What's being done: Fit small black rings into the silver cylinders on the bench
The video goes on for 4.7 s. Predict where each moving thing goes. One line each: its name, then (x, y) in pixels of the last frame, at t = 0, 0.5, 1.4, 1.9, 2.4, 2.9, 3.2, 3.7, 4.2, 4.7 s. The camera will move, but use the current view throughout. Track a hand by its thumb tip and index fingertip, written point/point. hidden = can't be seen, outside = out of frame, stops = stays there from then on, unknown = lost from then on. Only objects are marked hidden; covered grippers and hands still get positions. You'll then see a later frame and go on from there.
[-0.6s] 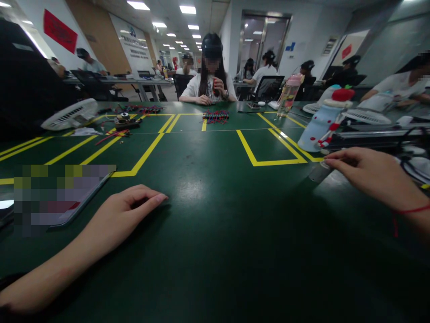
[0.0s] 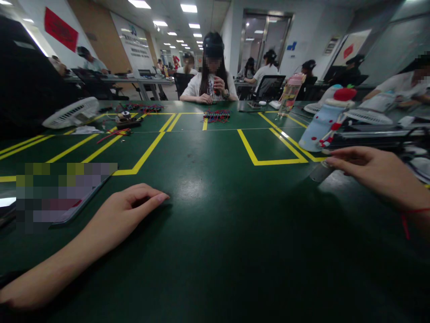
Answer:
silver metal cylinder: (321, 171) (321, 171) (240, 206) (237, 205) (239, 204) (322, 175) stops
small black ring: (326, 161) (327, 162) hidden hidden (231, 218) (229, 217) (229, 217) (282, 188) (326, 163) (326, 164)
left hand: (165, 197)/(166, 200) (166, 198)/(167, 202) (169, 199)/(168, 203) (238, 201)/(243, 197) (231, 219)/(231, 217) (164, 187)/(163, 192) (162, 189)/(162, 192) (165, 189)/(164, 197) stops
right hand: (328, 161)/(331, 159) (330, 161)/(335, 162) (248, 217)/(245, 200) (238, 223)/(239, 190) (240, 220)/(239, 189) (314, 177)/(320, 162) (287, 192)/(289, 170) (291, 172)/(290, 170) (328, 165)/(329, 162) (329, 166)/(330, 163)

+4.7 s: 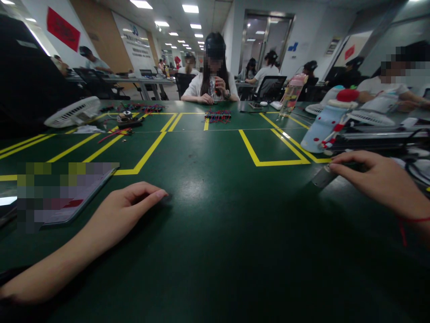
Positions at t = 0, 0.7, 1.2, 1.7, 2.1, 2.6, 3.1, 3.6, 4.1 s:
silver metal cylinder: (324, 176) (324, 176) (324, 176) (324, 177) (276, 189) (243, 205) (242, 207) (245, 204) (323, 171)
small black ring: (329, 165) (333, 166) (332, 166) (305, 176) (280, 186) (243, 200) (240, 191) (230, 215) (230, 215)
left hand: (167, 192)/(166, 198) (166, 192)/(166, 198) (166, 194)/(165, 198) (167, 194)/(166, 199) (167, 193)/(166, 199) (231, 198)/(234, 195) (240, 194)/(240, 195) (228, 214)/(226, 206) (159, 187)/(159, 185)
right hand: (332, 168)/(333, 164) (335, 169)/(339, 166) (335, 167)/(337, 164) (326, 173)/(336, 169) (280, 192)/(286, 176) (244, 225)/(243, 194) (243, 225)/(241, 196) (248, 217)/(247, 190) (313, 176)/(323, 158)

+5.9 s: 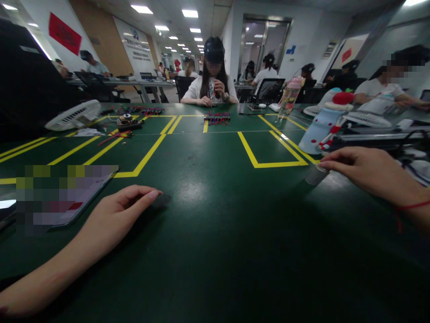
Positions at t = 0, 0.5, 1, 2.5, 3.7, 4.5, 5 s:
silver metal cylinder: (316, 174) (316, 174) (316, 174) (317, 174) (237, 204) (293, 178) (326, 171)
small black ring: (319, 164) (319, 164) (321, 164) hidden (230, 190) (227, 215) (227, 215)
left hand: (158, 194)/(157, 195) (157, 195)/(157, 196) (157, 195)/(158, 195) (158, 195)/(159, 196) (229, 197)/(231, 196) (178, 202)/(179, 199) (170, 200)/(171, 201)
right hand: (322, 163)/(323, 164) (320, 164)/(324, 163) (322, 165)/(325, 164) (322, 175)/(320, 163) (240, 219)/(233, 197) (289, 184)/(292, 169) (303, 180)/(311, 159)

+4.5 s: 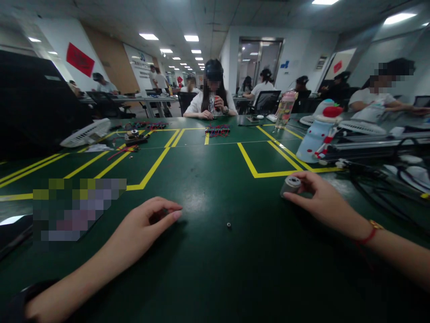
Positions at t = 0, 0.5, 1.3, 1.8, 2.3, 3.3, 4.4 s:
silver metal cylinder: (290, 188) (321, 180) stops
small black ring: (228, 224) (228, 224) (243, 212) hidden hidden hidden hidden
left hand: (182, 214)/(183, 211) (175, 211)/(176, 213) (175, 212)/(175, 214) (175, 213)/(176, 216) stops
right hand: (286, 193)/(289, 178) (300, 189)/(306, 168) (245, 215)/(246, 212) (249, 206)/(244, 202) (324, 163)/(324, 165) (325, 167)/(328, 172) (325, 169)/(327, 170)

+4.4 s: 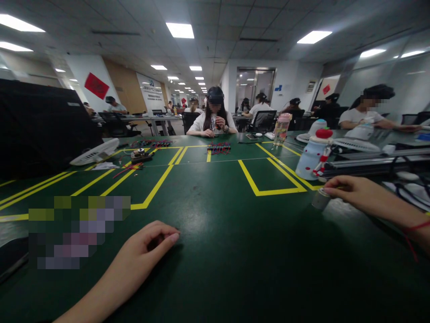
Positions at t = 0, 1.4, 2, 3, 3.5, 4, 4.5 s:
silver metal cylinder: (321, 199) (235, 230) (237, 229) (312, 197) stops
small black ring: hidden hidden (229, 241) (228, 240) (279, 209) (316, 186) (317, 186)
left hand: (179, 235)/(181, 239) (235, 222)/(236, 218) (228, 241)/(229, 241) (169, 226)/(168, 226) (172, 226)/(170, 229) stops
right hand: (324, 187)/(326, 188) (239, 244)/(233, 218) (241, 243)/(234, 220) (268, 221)/(264, 208) (291, 190)/(288, 188) (319, 187)/(318, 187) (318, 189)/(317, 185)

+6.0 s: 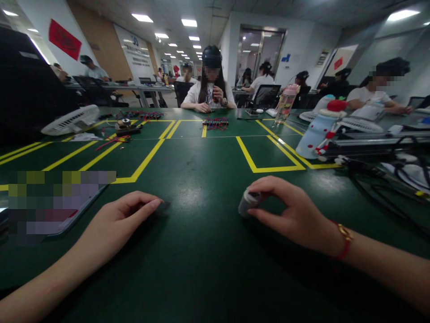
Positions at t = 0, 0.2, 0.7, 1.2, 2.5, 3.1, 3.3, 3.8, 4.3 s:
silver metal cylinder: (249, 203) (233, 213) (234, 213) (235, 214) (311, 178) stops
small black ring: hidden hidden hidden (225, 219) (224, 221) (317, 164) stops
left hand: (159, 204)/(160, 205) (159, 202)/(159, 205) (231, 206)/(239, 203) (221, 218)/(224, 220) (152, 198)/(152, 201) (151, 199)/(153, 204) (150, 200)/(151, 206) stops
right hand: (257, 211)/(251, 193) (239, 224)/(232, 207) (235, 229)/(233, 202) (237, 229)/(235, 205) (248, 226)/(239, 204) (317, 163)/(319, 162) (320, 164)/(322, 166) (316, 168)/(321, 168) (318, 167)/(318, 166)

